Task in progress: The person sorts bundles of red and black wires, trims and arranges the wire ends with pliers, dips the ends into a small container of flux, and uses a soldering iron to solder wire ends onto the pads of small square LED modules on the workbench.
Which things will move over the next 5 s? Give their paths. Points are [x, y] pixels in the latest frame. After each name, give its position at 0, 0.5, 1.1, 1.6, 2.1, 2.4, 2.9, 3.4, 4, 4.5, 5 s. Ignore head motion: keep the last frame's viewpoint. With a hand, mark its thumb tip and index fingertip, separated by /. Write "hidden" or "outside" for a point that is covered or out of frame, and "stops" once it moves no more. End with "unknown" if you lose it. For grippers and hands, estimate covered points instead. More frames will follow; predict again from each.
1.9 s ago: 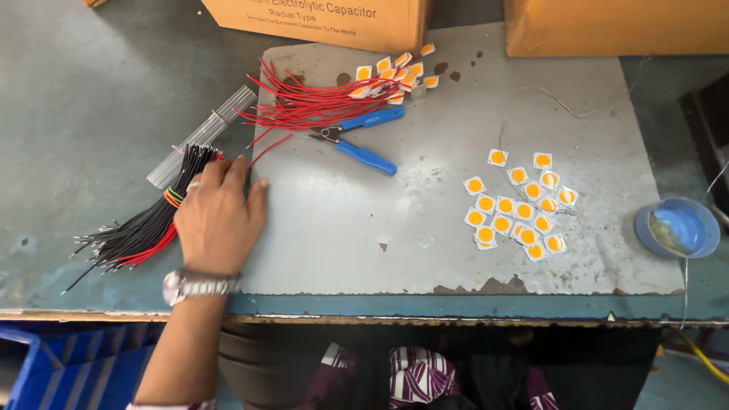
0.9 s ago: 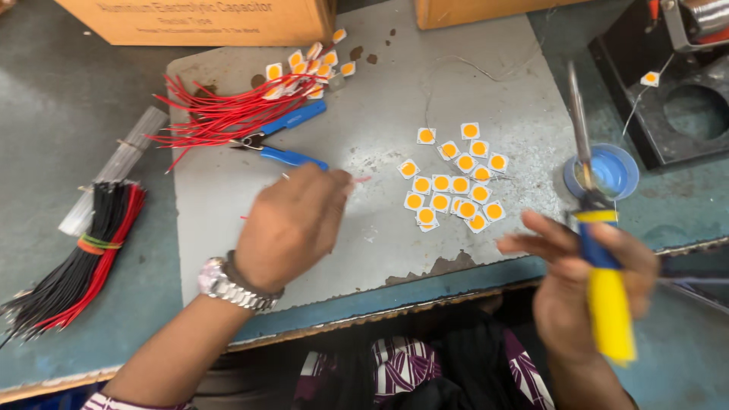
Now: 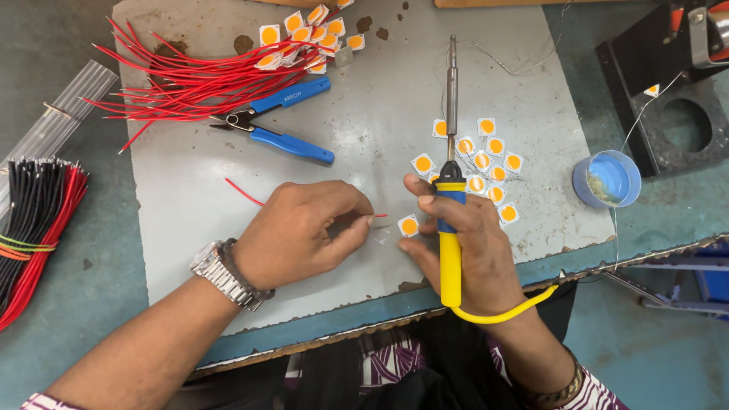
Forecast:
single red wire: [301, 214] [312, 226] [310, 228] [315, 243] [346, 261] [345, 256] [340, 255] [315, 232] [310, 224] [313, 220] [315, 220]
yellow and blue soldering iron: [451, 182] [449, 196] [629, 237] [687, 178] [552, 227] [537, 233] [592, 224] outside [642, 267] [551, 270] [538, 272]
single square LED module: [409, 225] [403, 235] [401, 236] [394, 238] hidden hidden hidden [397, 232] stops
small blue flux cup: [606, 180] [606, 180] [606, 180] [583, 186] [450, 242] [440, 247] [490, 225] [600, 188] stops
left hand: [366, 225]/[364, 219] [375, 254]/[376, 237] [370, 261]/[375, 242] [372, 247]/[370, 237] [399, 282]/[399, 267] [402, 286]/[398, 271] [401, 280]/[397, 267] [380, 257]/[383, 235] [369, 245]/[381, 230] [374, 245]/[383, 227] [375, 245]/[381, 227]
right hand: [411, 243]/[430, 203] [412, 246]/[425, 215] [566, 251]/[627, 244] [543, 204]/[670, 174] [434, 262]/[514, 259] [426, 268]/[498, 268] [468, 246]/[571, 245] [577, 214]/[702, 215] [700, 305]/[692, 263] [563, 269]/[559, 253] [542, 268]/[546, 250]

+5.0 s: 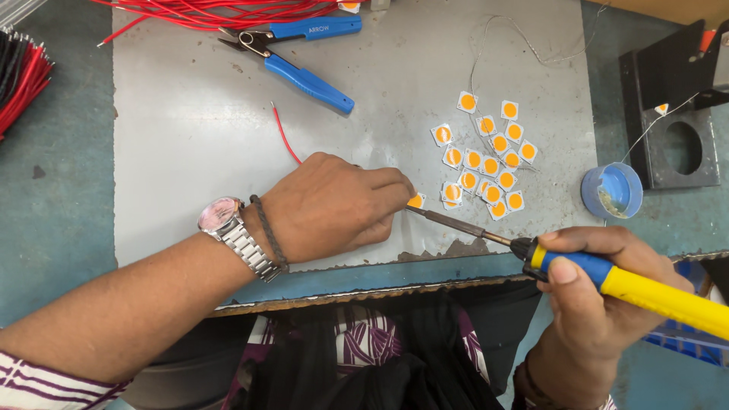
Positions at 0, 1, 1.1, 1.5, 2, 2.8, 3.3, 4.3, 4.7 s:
single red wire: [325, 180] [326, 182] [326, 182] [327, 181] [327, 183] [329, 184] [293, 125] hidden hidden
yellow and blue soldering iron: [552, 262] [545, 270] [542, 272] [557, 273] [545, 268] [558, 273] [632, 273] [599, 302] [611, 311]
single square LED module: [416, 200] [416, 200] [416, 200] [416, 200] [416, 200] [416, 202] [425, 130] hidden hidden
blue-handled cutting pliers: [294, 55] [294, 55] [294, 55] [294, 55] [294, 55] [294, 55] [294, 55] [288, 97] [538, 85]
left hand: [384, 216]/[394, 198] [385, 218]/[393, 202] [384, 218]/[392, 202] [384, 216]/[393, 201] [384, 215]/[396, 200] [384, 218]/[394, 202] [367, 154]/[377, 137] [294, 136]/[280, 107] [501, 122]/[502, 92]
right hand: [560, 257]/[562, 242] [532, 267]/[577, 253] [530, 271]/[554, 254] [552, 269]/[575, 262] [532, 268]/[572, 253] [553, 269]/[572, 260] [646, 293]/[637, 274] [620, 320]/[615, 302] [619, 331]/[599, 327]

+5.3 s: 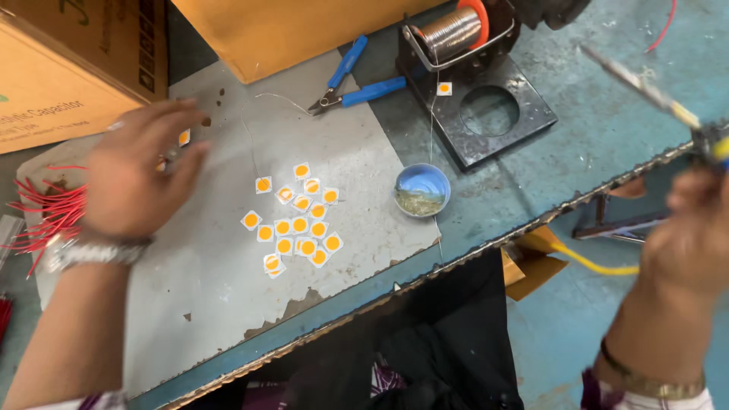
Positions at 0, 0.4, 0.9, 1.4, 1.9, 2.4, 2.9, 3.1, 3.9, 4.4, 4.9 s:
bunch of red wires with LED modules attached: [59, 207] [101, 187] [117, 178] [147, 250] [178, 249] [234, 208] [231, 233] [213, 240] [199, 250] stops
pile of loose square LED modules: [296, 221] [296, 221] [296, 221] [307, 177] [321, 154] stops
banded bundle of black and red wires: outside outside outside outside outside outside [5, 356] outside outside [217, 403] [224, 394]
left hand: [203, 147]/[197, 119] [117, 215]/[76, 178] [151, 190]/[131, 153] [158, 254]/[150, 232] [142, 261]/[149, 261] [68, 315]/[20, 306] [59, 315]/[17, 317] [29, 337]/outside [184, 379]/[267, 357] [179, 367]/[240, 348] [190, 350]/[261, 352]
right hand: outside/[693, 178] [632, 27]/[606, 11] [427, 249]/[419, 225] [297, 261]/[265, 198] [173, 243]/[179, 165] [228, 203]/[171, 170] [245, 219]/[171, 234] [229, 237]/[149, 236] [220, 387]/[214, 348] [229, 365]/[229, 305] [237, 335]/[245, 330]

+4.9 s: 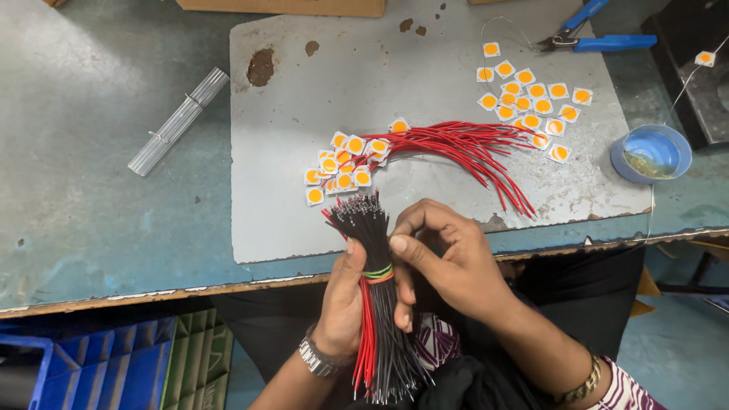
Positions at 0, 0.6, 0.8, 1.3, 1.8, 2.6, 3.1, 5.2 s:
banded bundle of black and red wires: [377, 290] [385, 249] [392, 243] [376, 242] [359, 232] [354, 245] [346, 240] [167, 181]
small bunch of black wires: hidden hidden hidden hidden hidden hidden [370, 186] [614, 191]
left hand: [345, 243]/[401, 270] [388, 214]/[402, 194] [393, 206]/[406, 197] [386, 208]/[389, 200] [372, 189]/[366, 181] [359, 200]/[339, 181] [345, 197]/[328, 181] [197, 154]/[172, 120]
right hand: [397, 243]/[400, 243] [418, 215]/[410, 169] [403, 215]/[399, 189] [390, 193]/[389, 198] [374, 177]/[365, 170] [367, 194]/[364, 192] [369, 214]/[361, 188] [713, 146]/[681, 147]

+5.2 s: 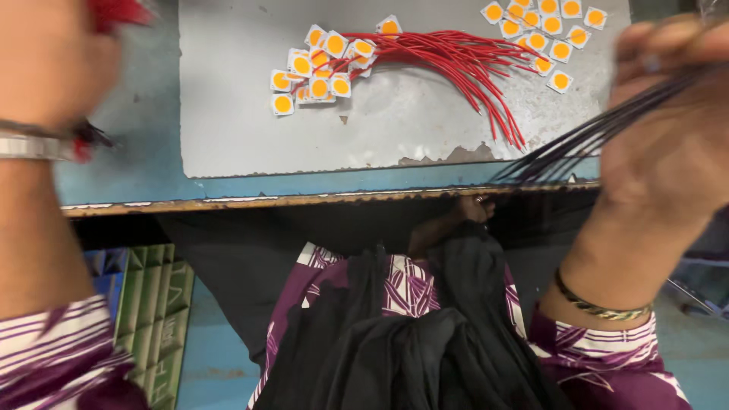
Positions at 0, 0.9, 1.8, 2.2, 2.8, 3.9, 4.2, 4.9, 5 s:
small bunch of black wires: [609, 123] [620, 255] [565, 277] [497, 254] [486, 248] [475, 241] [468, 249] [473, 254] [475, 255]
left hand: [137, 39]/outside [587, 270]/[584, 260] [541, 288]/[547, 275] [483, 269]/[487, 261] [474, 258]/[485, 243] [468, 256]/[473, 260] [471, 256]/[469, 264] [477, 261]/[478, 264] [478, 263]/[479, 264]
right hand: [725, 75]/[693, 74] [631, 270]/[628, 240] [594, 284]/[589, 223] [498, 269]/[544, 213] [485, 253]/[497, 215] [472, 248]/[478, 214] [479, 242]/[476, 226] [485, 250]/[484, 229] [485, 250]/[483, 228]

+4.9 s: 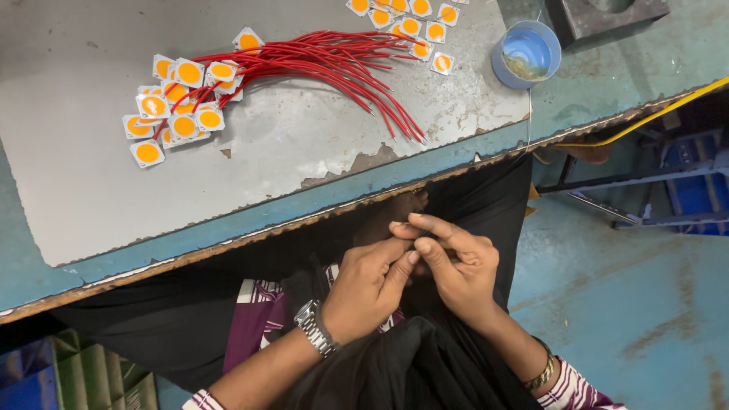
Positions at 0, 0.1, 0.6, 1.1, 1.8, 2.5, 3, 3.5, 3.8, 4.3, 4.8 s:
blue-handled cutting pliers: hidden hidden hidden hidden hidden outside outside outside [547, 220] [482, 248] [466, 255]
small bunch of black wires: [410, 247] [412, 248] [412, 237] [412, 236] [407, 236] [380, 253] [380, 255] [379, 251] [390, 248] [381, 245] [376, 242]
left hand: [414, 254]/[417, 256] [416, 256]/[418, 255] [407, 251]/[416, 245] [407, 252]/[412, 258] [403, 249]/[410, 246] [374, 259]/[379, 261] [370, 256]/[378, 256] [378, 255]/[383, 256] [388, 251]/[388, 252] [385, 250]/[383, 249] [382, 245]/[380, 245]
right hand: [421, 239]/[415, 218] [420, 239]/[414, 218] [416, 244]/[404, 230] [411, 240]/[396, 231] [417, 238]/[394, 231] [505, 4]/outside unknown

